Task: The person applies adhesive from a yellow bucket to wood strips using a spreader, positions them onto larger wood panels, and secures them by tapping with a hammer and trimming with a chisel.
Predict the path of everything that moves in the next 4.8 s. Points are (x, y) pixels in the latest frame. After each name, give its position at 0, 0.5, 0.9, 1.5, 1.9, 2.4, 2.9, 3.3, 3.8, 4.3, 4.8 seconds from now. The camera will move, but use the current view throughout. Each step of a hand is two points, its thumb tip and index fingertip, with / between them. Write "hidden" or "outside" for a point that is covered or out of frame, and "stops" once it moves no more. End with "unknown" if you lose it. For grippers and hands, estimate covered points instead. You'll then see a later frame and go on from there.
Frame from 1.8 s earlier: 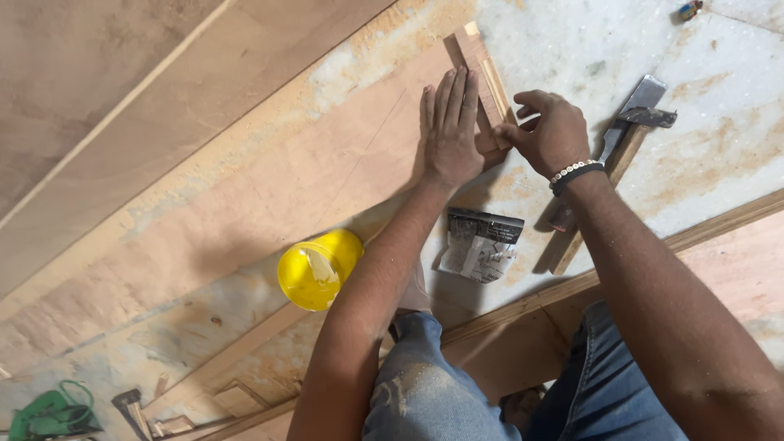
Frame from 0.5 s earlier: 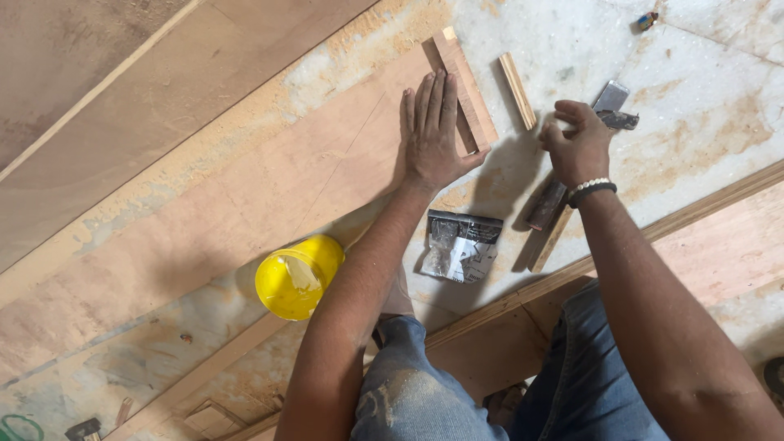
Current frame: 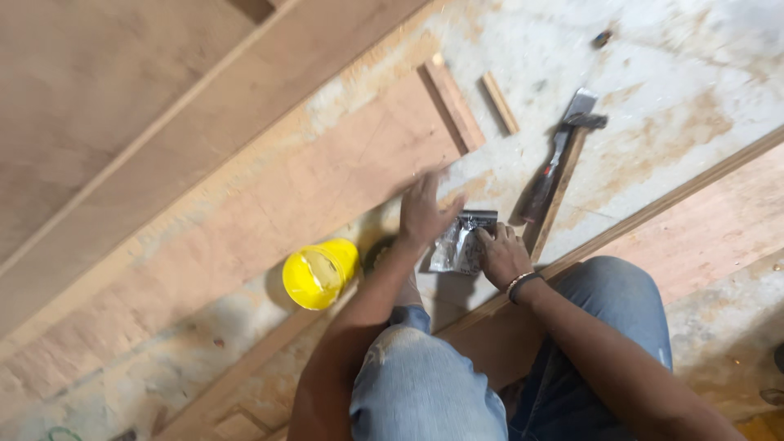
wooden-handled hammer: (566, 176) (566, 176) (566, 176) (566, 176) (566, 176) (566, 176) (566, 176) (569, 176) (602, 183) (541, 181) (511, 181)
black and white packet of nails: (463, 241) (468, 238) (457, 224) (451, 226) (459, 231) stops
small nail: hidden hidden hidden hidden hidden (457, 230) (486, 222) (469, 142) stops
left hand: (465, 202)/(440, 175) (452, 254)/(437, 224) (452, 249)/(453, 241) (455, 236)/(454, 235) (447, 233)/(443, 232) (457, 235)/(456, 236) (485, 228)/(485, 223) (467, 144)/(470, 137) stops
right hand: (482, 255)/(478, 226) (486, 233)/(493, 226) (472, 227)/(477, 218) (468, 229)/(472, 222) (474, 228)/(486, 214) (467, 230)/(463, 225) (497, 218)/(496, 210) (555, 190)/(576, 187) (598, 197)/(582, 190) (539, 222)/(542, 198) (514, 225)/(523, 187)

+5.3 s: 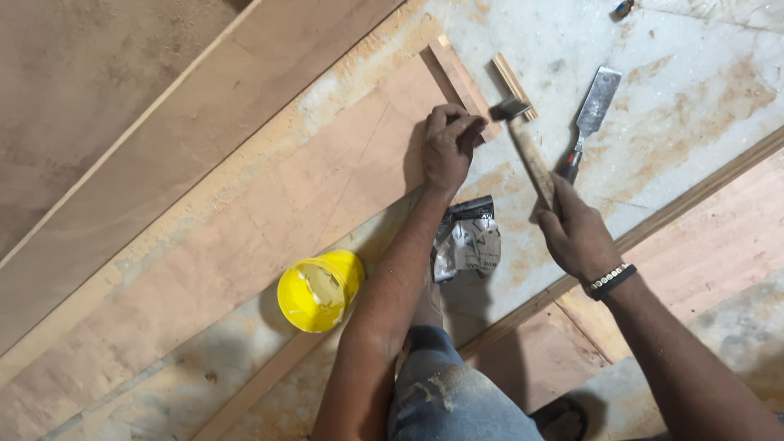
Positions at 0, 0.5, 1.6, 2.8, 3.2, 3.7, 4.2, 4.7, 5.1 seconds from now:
wooden-handled hammer: (535, 168) (586, 164) (557, 174) (528, 159) (544, 146) (551, 149) (558, 153) (540, 164) (542, 152)
left hand: (483, 123)/(481, 117) (496, 150)/(465, 89) (488, 139)/(461, 84) stops
right hand: (546, 210)/(548, 173) (576, 202)/(578, 174) (558, 213)/(560, 192) (544, 194)/(545, 192) (554, 184)/(557, 178) (562, 196)/(562, 186) (566, 195)/(570, 187) (550, 206)/(556, 201) (555, 195)/(548, 186)

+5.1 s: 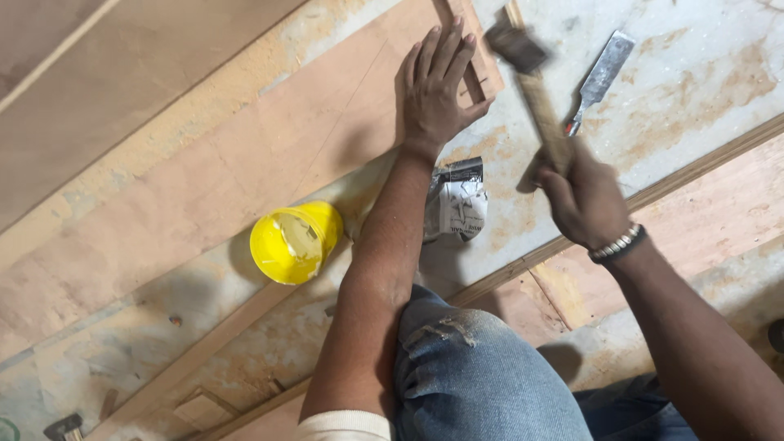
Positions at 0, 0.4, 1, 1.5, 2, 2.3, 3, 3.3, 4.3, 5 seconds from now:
short plywood strip: (516, 18) (516, 18) (516, 18) (516, 18) (516, 18) (516, 18) (516, 18) (516, 18) (501, 45) (482, 48)
wooden-handled hammer: (545, 119) (574, 117) (528, 129) (556, 103) (593, 135) (555, 79) (534, 108) (527, 132) (642, 91) (642, 91)
right hand: (551, 166)/(545, 156) (573, 168)/(573, 152) (546, 167)/(542, 162) (563, 156)/(566, 144) (561, 174)/(565, 170) (557, 157)/(560, 155) (555, 152)/(556, 152) (542, 168)/(541, 174) (511, 87)/(515, 67) (494, 80)/(499, 71)

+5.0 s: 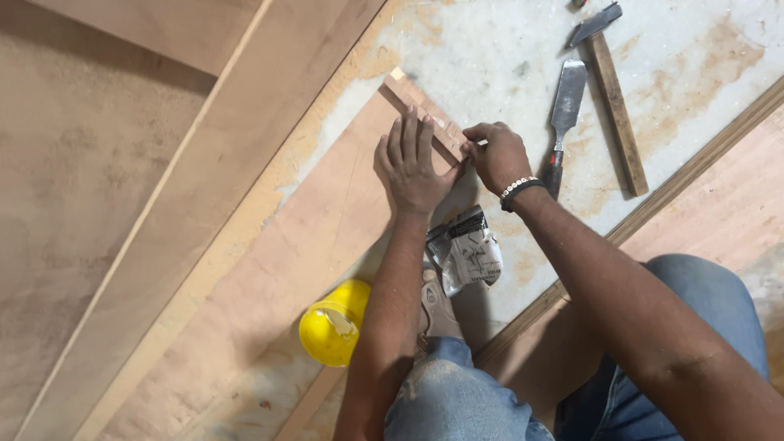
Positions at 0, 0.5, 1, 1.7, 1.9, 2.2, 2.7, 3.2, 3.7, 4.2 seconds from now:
short plywood strip: (443, 127) (443, 109) (438, 104) (429, 77) (427, 70) (421, 71) (420, 98) (428, 97) (410, 84) (510, 146)
left hand: (462, 156)/(427, 117) (460, 162)/(429, 116) (456, 157)/(429, 112) (407, 83)/(395, 73) (414, 81)/(397, 71) (408, 87)/(388, 78) (408, 95)/(394, 84) (409, 91)/(395, 77) (397, 233)/(392, 220) (398, 413)/(397, 411)
right hand: (466, 145)/(469, 134) (467, 146)/(468, 135) (459, 135)/(458, 122) (438, 105)/(439, 99) (443, 96)/(444, 92) (433, 98)/(437, 96) (443, 110)/(440, 99) (458, 104)/(453, 99) (422, 106)/(429, 97) (515, 163)/(520, 146)

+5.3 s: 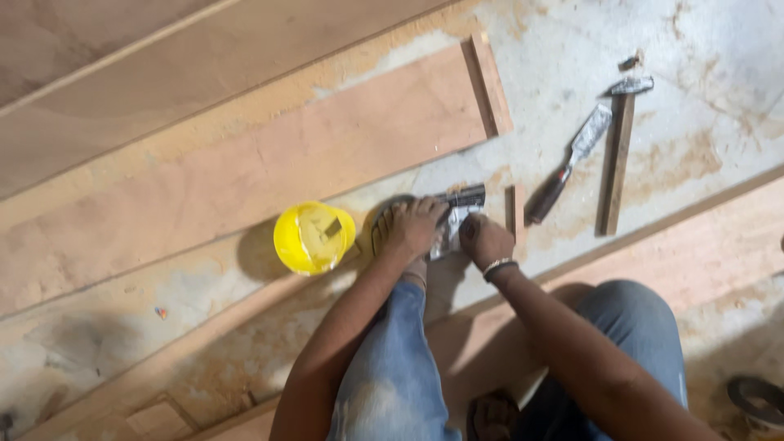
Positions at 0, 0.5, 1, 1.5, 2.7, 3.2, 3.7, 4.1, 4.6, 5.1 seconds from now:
wooden-handled hammer: (621, 153) (621, 153) (621, 153) (627, 145) (523, 74) (542, 62) (564, 103) (530, 77) (621, 25) (611, 77)
small nail: hidden hidden (496, 191) (490, 43) (481, 39) stops
left hand: (443, 235)/(445, 206) (452, 220)/(447, 194) (496, 201)/(491, 192) (487, 51)/(486, 47) (476, 45)/(480, 41) (474, 49)/(476, 43) (489, 82)/(462, 25) (490, 81)/(455, 39) (490, 78)/(438, 31) (492, 79)/(432, 31)
right hand: (464, 226)/(468, 222) (476, 224)/(474, 221) (501, 196)/(498, 190) (612, 175)/(634, 169) (540, 131)/(548, 76) (553, 128)/(565, 70) (570, 159)/(567, 139) (549, 128)/(550, 125) (585, 102)/(581, 93) (562, 111)/(563, 106)

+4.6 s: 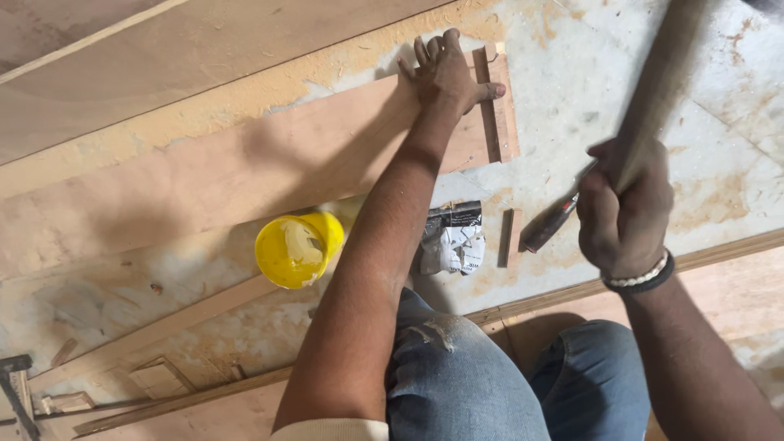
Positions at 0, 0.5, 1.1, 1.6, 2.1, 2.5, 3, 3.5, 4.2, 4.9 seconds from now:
wooden-handled hammer: (652, 92) (631, 142) (575, 91) (657, 151) (565, 93) (576, 75) (624, 91) (553, 95) (669, 135) (701, 156)
long plywood panel with end strip: (263, 169) (263, 169) (263, 169) (263, 169) (263, 169) (263, 169) (263, 169) (263, 169) (250, 170) (261, 146)
left hand: (503, 99)/(452, 35) (505, 100)/(445, 34) (505, 98)/(443, 30) (504, 97)/(441, 29) (502, 98)/(439, 31) (505, 101)/(440, 34) (504, 98)/(440, 34) (500, 101)/(434, 40) (490, 100)/(480, 35) (489, 99)/(485, 34)
right hand: (591, 176)/(590, 161) (568, 172)/(570, 164) (569, 172)/(568, 162) (568, 169)/(568, 160) (569, 147)/(575, 153) (572, 151)/(575, 155) (579, 136)/(585, 139) (567, 158)/(584, 159) (610, 190)/(607, 192) (621, 196)/(625, 190)

